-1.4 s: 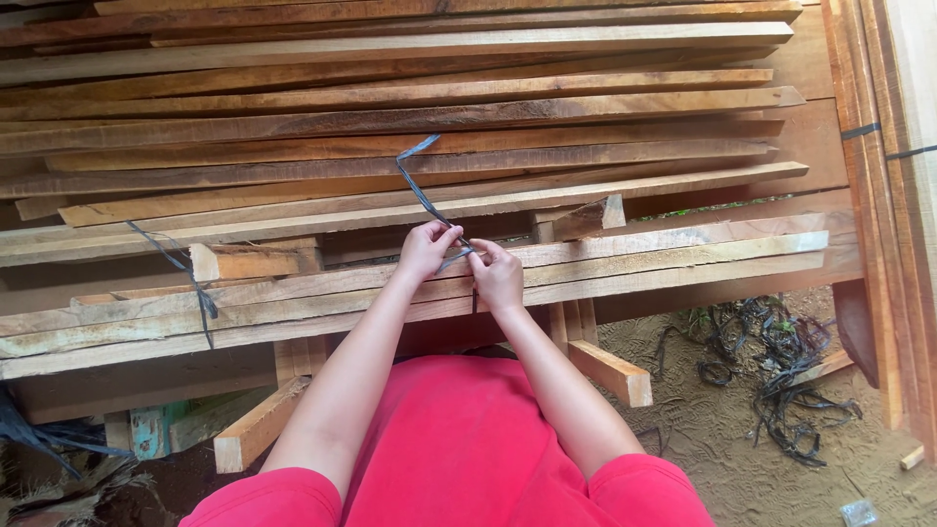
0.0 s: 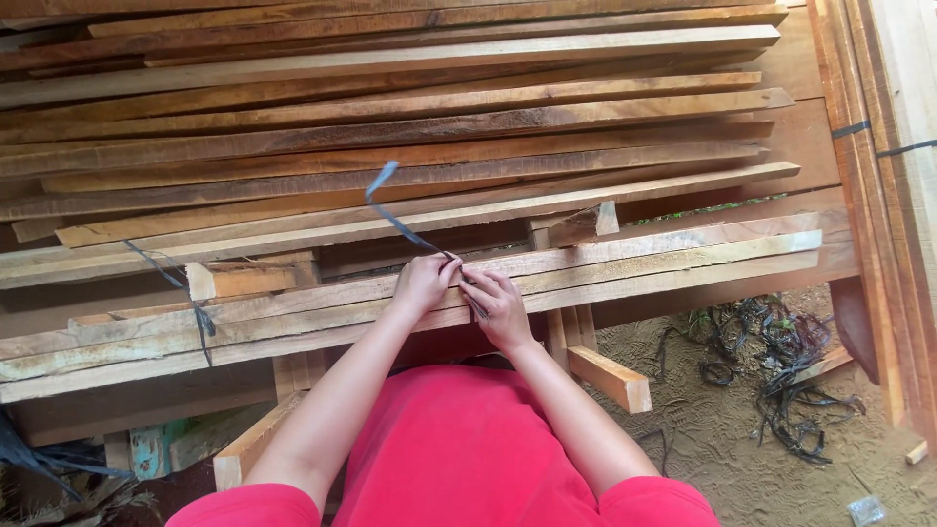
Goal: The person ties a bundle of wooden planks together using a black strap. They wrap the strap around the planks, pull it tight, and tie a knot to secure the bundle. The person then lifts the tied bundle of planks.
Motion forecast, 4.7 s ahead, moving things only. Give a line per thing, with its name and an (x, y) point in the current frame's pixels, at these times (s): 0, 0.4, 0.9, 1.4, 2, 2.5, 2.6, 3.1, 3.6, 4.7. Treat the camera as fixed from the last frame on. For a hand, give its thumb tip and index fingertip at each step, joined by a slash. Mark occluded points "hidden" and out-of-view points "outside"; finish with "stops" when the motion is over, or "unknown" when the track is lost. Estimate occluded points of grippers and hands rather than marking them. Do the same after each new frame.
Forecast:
left hand: (456, 265)/(454, 269) (456, 256)/(454, 265) (456, 254)/(459, 265) (453, 251)/(458, 262) (454, 252)/(458, 262) stops
right hand: (461, 294)/(455, 282) (472, 271)/(462, 280) (466, 260)/(463, 278) (466, 239)/(455, 257) (456, 288)/(464, 263) (457, 284)/(452, 272) (456, 284)/(452, 275) (469, 268)/(467, 266) (457, 274)/(456, 272) (456, 289)/(454, 289)

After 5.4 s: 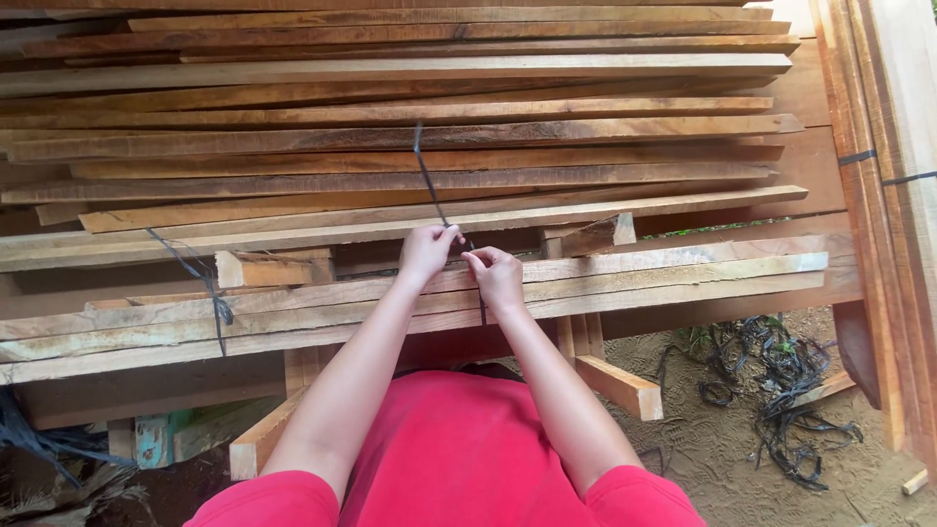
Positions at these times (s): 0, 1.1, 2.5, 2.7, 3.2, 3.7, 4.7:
black tying strap: (467, 247) (476, 256) (476, 262) stops
left hand: (459, 228)/(459, 242) (468, 263)/(471, 259) (471, 261)/(472, 260) (472, 261)/(472, 259) (464, 252)/(461, 256) (472, 238)/(465, 240) (473, 233)/(466, 235)
right hand: (464, 258)/(466, 258) (474, 259)/(472, 261) (467, 273)/(477, 278) (470, 272)/(479, 272) (481, 279)/(489, 287) (490, 267)/(485, 266) (498, 291)/(499, 283)

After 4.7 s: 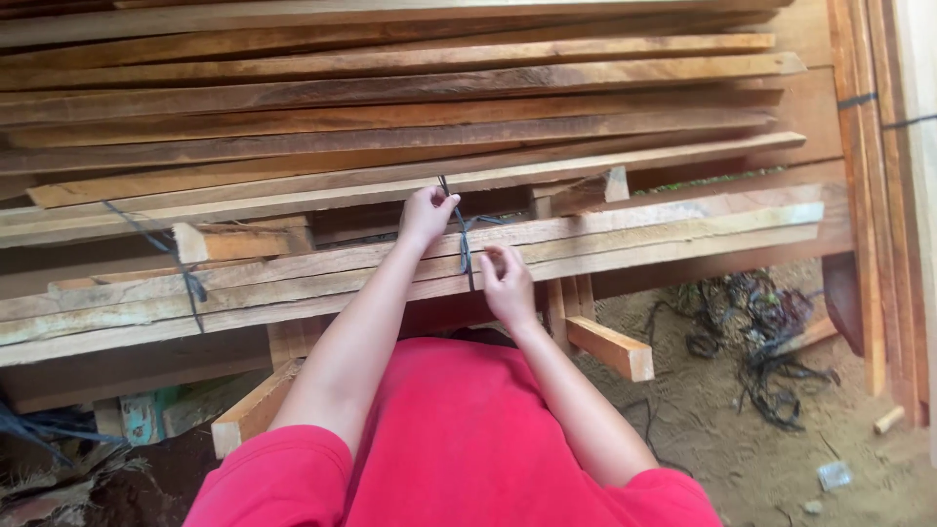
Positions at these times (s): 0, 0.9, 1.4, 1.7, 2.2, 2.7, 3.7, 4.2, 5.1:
bundle of pale wooden planks: (391, 274) (372, 269) (367, 268) (371, 271) (376, 266) (381, 270) (373, 266) (366, 269) (363, 284)
black tying strap: (464, 234) (458, 228) (458, 228) (458, 228) (458, 228) (458, 228) (463, 231) (465, 253) (469, 283)
left hand: (455, 201)/(448, 203) (362, 245)/(348, 239) (362, 244)/(349, 239) (365, 249)/(351, 242) (368, 247)/(354, 237) (364, 311)/(353, 234) (309, 265)/(328, 292) (293, 267)/(332, 284) (285, 292)/(333, 284)
right hand: (483, 261)/(484, 252) (461, 231)/(472, 220) (461, 230)/(469, 218) (464, 232)/(471, 222) (466, 231)/(474, 219) (491, 292)/(481, 217) (425, 247)/(454, 241) (447, 269)/(462, 223) (450, 309)/(449, 245)

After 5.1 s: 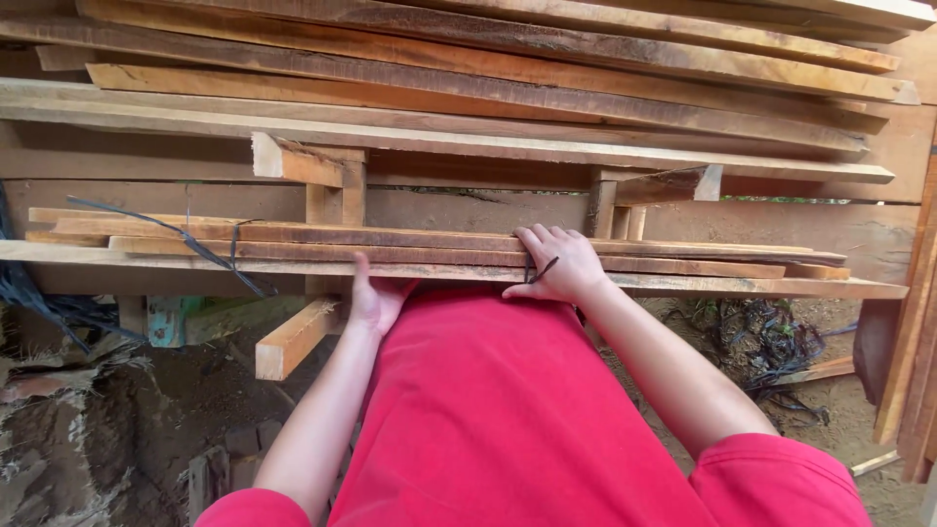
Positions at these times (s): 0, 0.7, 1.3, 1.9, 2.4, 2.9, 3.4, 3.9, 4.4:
bundle of pale wooden planks: (427, 255) (423, 257) (427, 260) (431, 259) (430, 261) (420, 249) (429, 234) (436, 244) (436, 245)
black tying strap: (531, 274) (527, 274) (534, 266) (540, 254) (534, 256) (493, 237) (498, 211) (529, 252) (493, 240)
left hand: (349, 248)/(389, 246) (333, 243)/(362, 245) (338, 243)/(368, 244) (344, 248)/(368, 251) (341, 251)/(369, 251) (336, 215)/(369, 243) (325, 225)/(367, 228) (346, 215)/(382, 250) (345, 230)/(374, 240)
right hand: (509, 297)/(519, 231) (535, 288)/(538, 236) (539, 270)/(549, 233) (535, 272)/(546, 246) (533, 312)/(536, 232) (494, 277)/(493, 221) (487, 256)/(495, 202) (475, 247)/(491, 220) (502, 280)/(490, 206)

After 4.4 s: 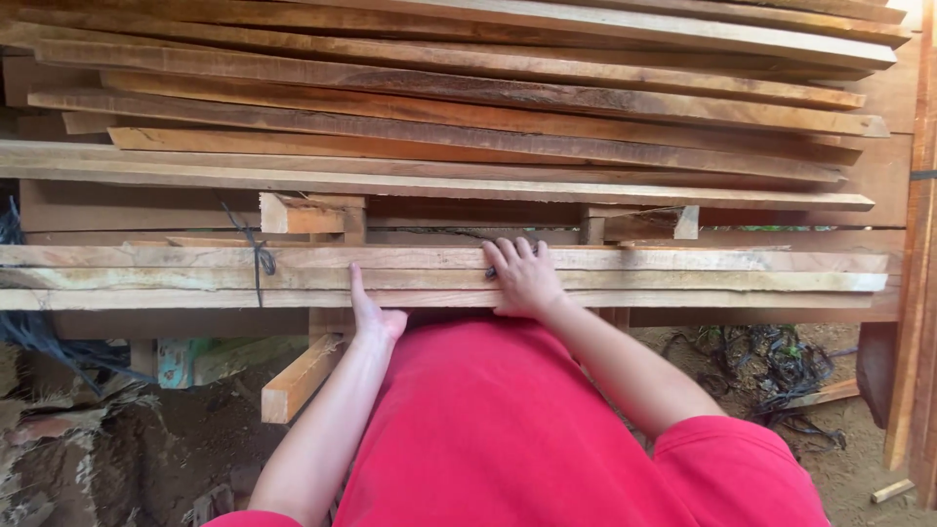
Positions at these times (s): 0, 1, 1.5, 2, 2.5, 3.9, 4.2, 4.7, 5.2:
bundle of pale wooden planks: (436, 278) (433, 272) (437, 268) (437, 270) (435, 269) (426, 270) (428, 265) (448, 302) (638, 427)
black tying strap: (492, 272) (507, 258) (517, 253) (521, 249) (519, 245) (517, 247) (520, 242) (576, 275) (809, 434)
left hand: (348, 266)/(376, 273) (347, 264)/(372, 263) (348, 246)/(375, 265) (338, 248)/(370, 270) (338, 245)/(369, 269) (326, 270)/(359, 266) (333, 269)/(356, 259) (319, 311)/(349, 283) (500, 436)/(485, 354)
right hand: (501, 311)/(488, 241) (519, 312)/(508, 237) (527, 316)/(522, 228) (509, 278)/(520, 232) (522, 247)/(515, 238) (518, 263)/(538, 241) (516, 259)/(538, 253) (585, 293)/(601, 276) (813, 460)/(799, 409)

